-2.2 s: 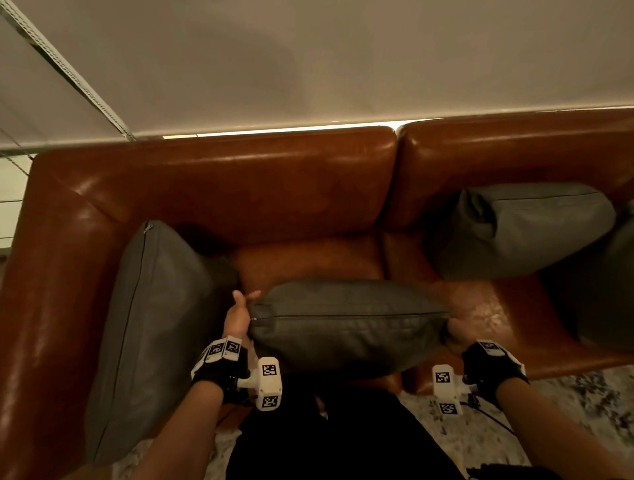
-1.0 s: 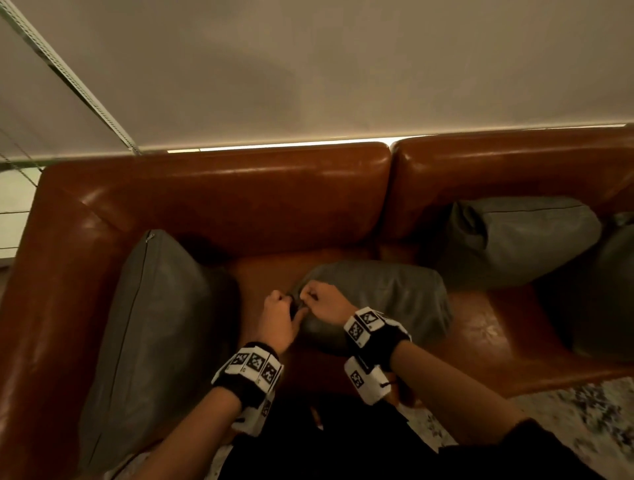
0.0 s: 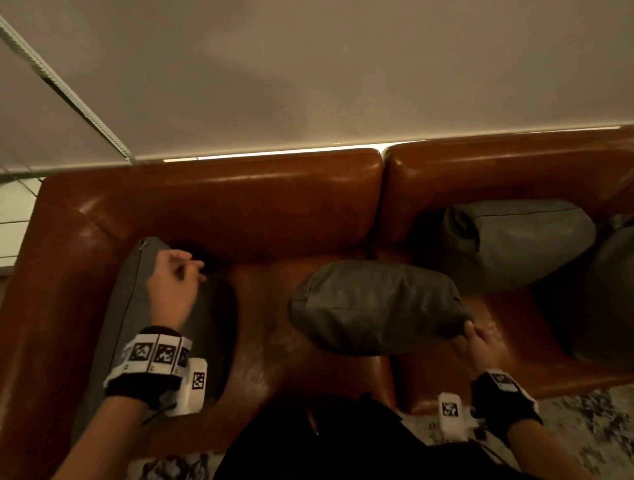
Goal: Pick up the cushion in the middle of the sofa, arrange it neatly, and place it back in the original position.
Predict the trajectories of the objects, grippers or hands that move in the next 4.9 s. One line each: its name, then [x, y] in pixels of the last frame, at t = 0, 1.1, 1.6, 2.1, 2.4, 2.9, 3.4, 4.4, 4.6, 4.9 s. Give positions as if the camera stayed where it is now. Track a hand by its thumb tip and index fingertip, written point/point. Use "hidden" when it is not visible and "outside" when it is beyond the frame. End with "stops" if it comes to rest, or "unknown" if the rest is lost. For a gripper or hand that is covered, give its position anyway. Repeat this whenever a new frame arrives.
gray zippered cushion: [378, 307] [324, 323] [334, 330] [320, 321] [315, 319] [334, 329] [324, 286] [318, 300] stops
left hand: [193, 259]/[192, 258] [246, 307]/[231, 308] [248, 304]/[232, 320] [235, 298]/[230, 313] [219, 290]/[208, 313] [330, 267]/[331, 292] [201, 260]/[210, 268] [239, 312]/[233, 302] [239, 319]/[239, 312] [228, 318]/[231, 314]
right hand: [464, 322]/[458, 321] [406, 297]/[410, 300] [423, 301]/[426, 301] [401, 285]/[405, 300] [421, 279]/[423, 302] [333, 301]/[320, 285] [422, 234]/[409, 213] [387, 292]/[397, 286] [390, 291]/[399, 286] [393, 291]/[399, 287]

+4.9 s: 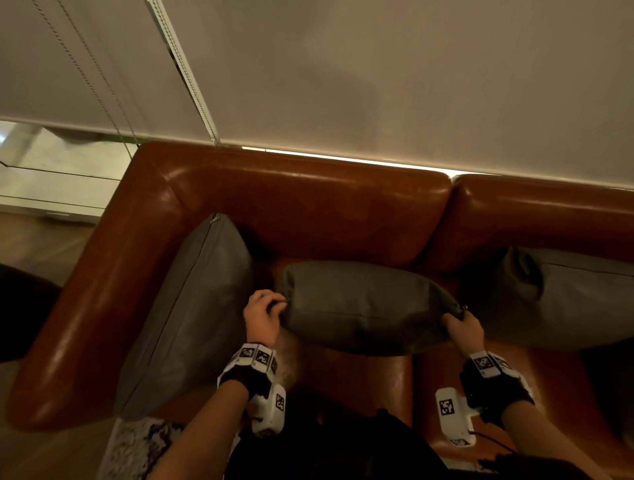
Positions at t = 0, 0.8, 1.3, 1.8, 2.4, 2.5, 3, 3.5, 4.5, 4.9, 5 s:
gray zippered cushion: [369, 307] [366, 304] [368, 304] [350, 284] [353, 247] [353, 247] [354, 240] [359, 242] [360, 250] [362, 259] [360, 257]
left hand: [279, 304]/[282, 301] [267, 273]/[275, 288] [284, 270]/[284, 284] [251, 266]/[250, 281] [313, 239]/[283, 229] [313, 234]/[280, 223] [314, 239]/[314, 198] [338, 236]/[349, 201] [312, 238]/[293, 218] [274, 222]/[274, 238] [273, 216]/[272, 232]
right hand: [445, 318]/[450, 316] [456, 300]/[458, 322] [460, 288]/[461, 300] [434, 237]/[432, 253] [344, 299]/[329, 269] [368, 310]/[342, 276] [374, 300]/[339, 274] [368, 294]/[344, 270] [400, 243]/[423, 218] [445, 244]/[446, 252] [441, 237]/[442, 245]

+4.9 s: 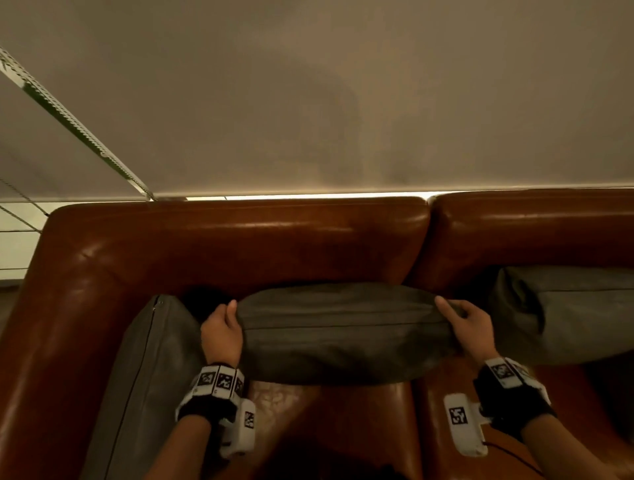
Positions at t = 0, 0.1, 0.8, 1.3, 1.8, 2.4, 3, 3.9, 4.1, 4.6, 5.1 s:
gray zippered cushion: [345, 332] [341, 329] [331, 327] [337, 319] [329, 321] [337, 319] [336, 322] [325, 315] [330, 315] [335, 316] [333, 323]
left hand: [232, 302]/[235, 322] [230, 292]/[232, 312] [258, 298]/[251, 310] [246, 294]/[236, 296] [228, 305]/[223, 317] [232, 286]/[227, 297] [228, 303]/[226, 315] [380, 316]/[381, 301] [271, 296]/[264, 281] [234, 280]/[229, 288] [223, 317]/[223, 329]
right hand: [436, 298]/[437, 303] [430, 290]/[432, 297] [336, 301]/[330, 292] [430, 299]/[435, 304] [433, 299]/[434, 308] [434, 273]/[426, 293] [432, 308]/[431, 318] [434, 296]/[430, 305] [429, 292]/[428, 302] [424, 274]/[423, 287] [440, 307]/[436, 323]

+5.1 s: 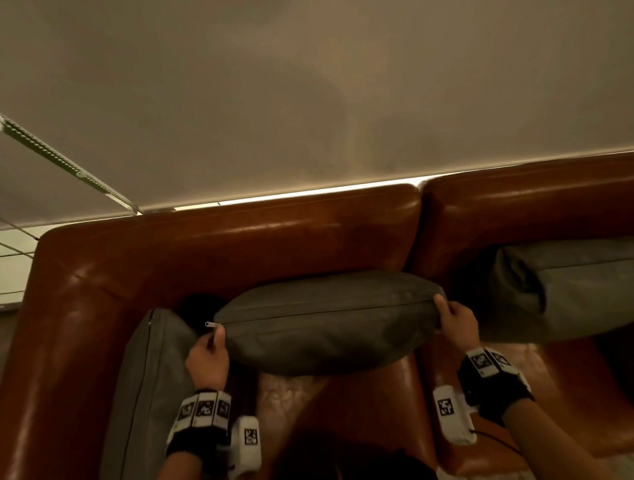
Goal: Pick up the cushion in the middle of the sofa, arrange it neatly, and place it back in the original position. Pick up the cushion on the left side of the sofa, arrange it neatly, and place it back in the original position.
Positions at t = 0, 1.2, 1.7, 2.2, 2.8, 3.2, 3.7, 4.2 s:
gray zippered cushion: [329, 322] hidden [306, 318] stops
gray zippered cushion: [555, 290] [555, 290] [555, 290] [573, 293] [598, 297] [574, 355] [576, 371] [577, 380]

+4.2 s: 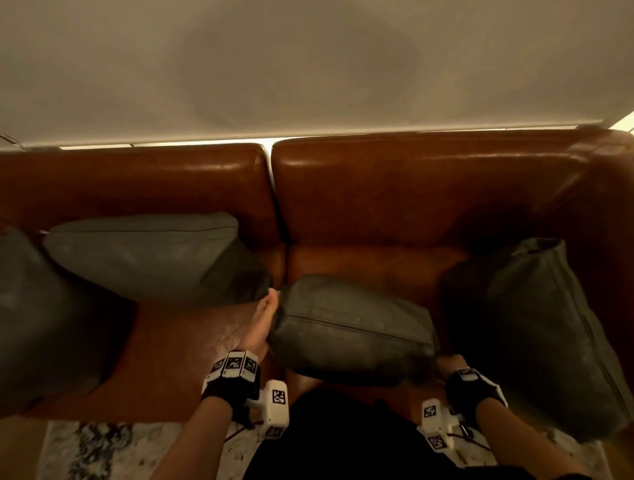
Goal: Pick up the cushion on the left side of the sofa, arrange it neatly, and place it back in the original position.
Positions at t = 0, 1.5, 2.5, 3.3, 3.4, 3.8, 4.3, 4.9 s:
gray zippered cushion: [352, 332] [367, 347] [372, 335] [362, 328] [360, 333] [320, 346] [334, 323] [281, 332]
left hand: [275, 290]/[285, 295] [303, 343]/[297, 341] [279, 323]/[266, 321] [269, 294]/[260, 315] [302, 292]/[290, 304] [253, 297]/[265, 301] [210, 309]/[219, 320] [371, 307]/[370, 308]
right hand: [426, 364]/[431, 370] [459, 313]/[458, 321] [456, 307]/[461, 314] [473, 292]/[476, 299] [423, 306]/[450, 275] [362, 326]/[353, 308] [422, 290]/[417, 266] [365, 328]/[370, 306]

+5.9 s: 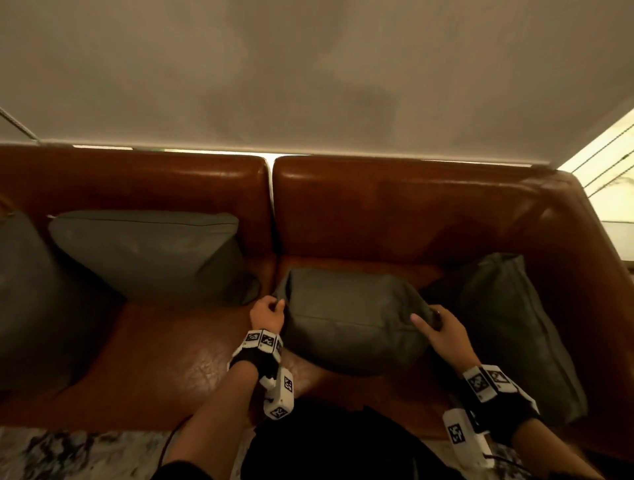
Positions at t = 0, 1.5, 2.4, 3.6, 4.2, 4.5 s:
gray zippered cushion: [354, 320] [359, 292] [340, 256] [366, 238] [370, 243] [368, 248]
left hand: [282, 301]/[279, 307] [279, 268]/[257, 258] [285, 227]/[280, 226] [342, 232]/[357, 195] [357, 246]/[363, 217] [352, 247]/[361, 223]
right hand: [413, 318]/[418, 312] [397, 234]/[408, 259] [421, 235]/[422, 241] [387, 289]/[357, 278] [396, 261]/[396, 209] [392, 249]/[380, 221]

